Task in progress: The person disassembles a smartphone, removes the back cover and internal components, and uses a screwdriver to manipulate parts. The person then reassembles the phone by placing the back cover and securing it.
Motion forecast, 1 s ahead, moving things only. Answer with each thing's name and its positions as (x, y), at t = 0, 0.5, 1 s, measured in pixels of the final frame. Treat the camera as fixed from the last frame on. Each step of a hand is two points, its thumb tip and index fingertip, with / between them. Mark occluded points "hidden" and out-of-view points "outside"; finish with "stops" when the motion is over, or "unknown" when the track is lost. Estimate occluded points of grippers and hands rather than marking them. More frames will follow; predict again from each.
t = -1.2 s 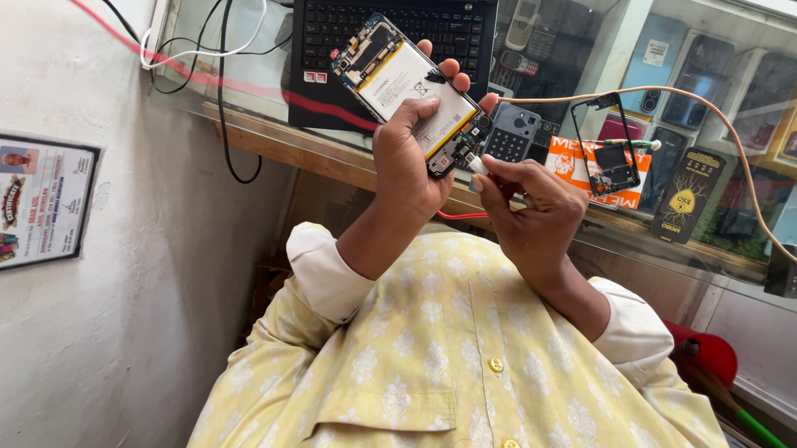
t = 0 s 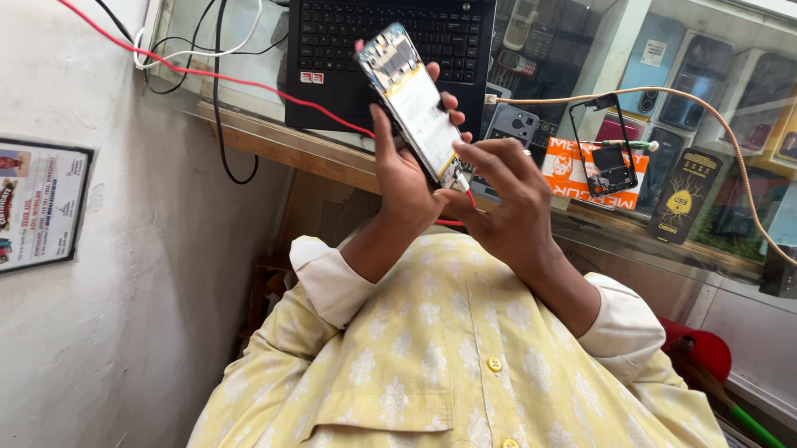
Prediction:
opened smartphone: (411, 105) (453, 128) (468, 135)
red charging cable: (289, 97) (279, 149) (293, 104)
left hand: (367, 106)/(428, 67) (458, 147)/(435, 111) (461, 145)/(447, 114)
right hand: (438, 192)/(460, 144) (464, 177)/(468, 155) (460, 175)/(466, 168)

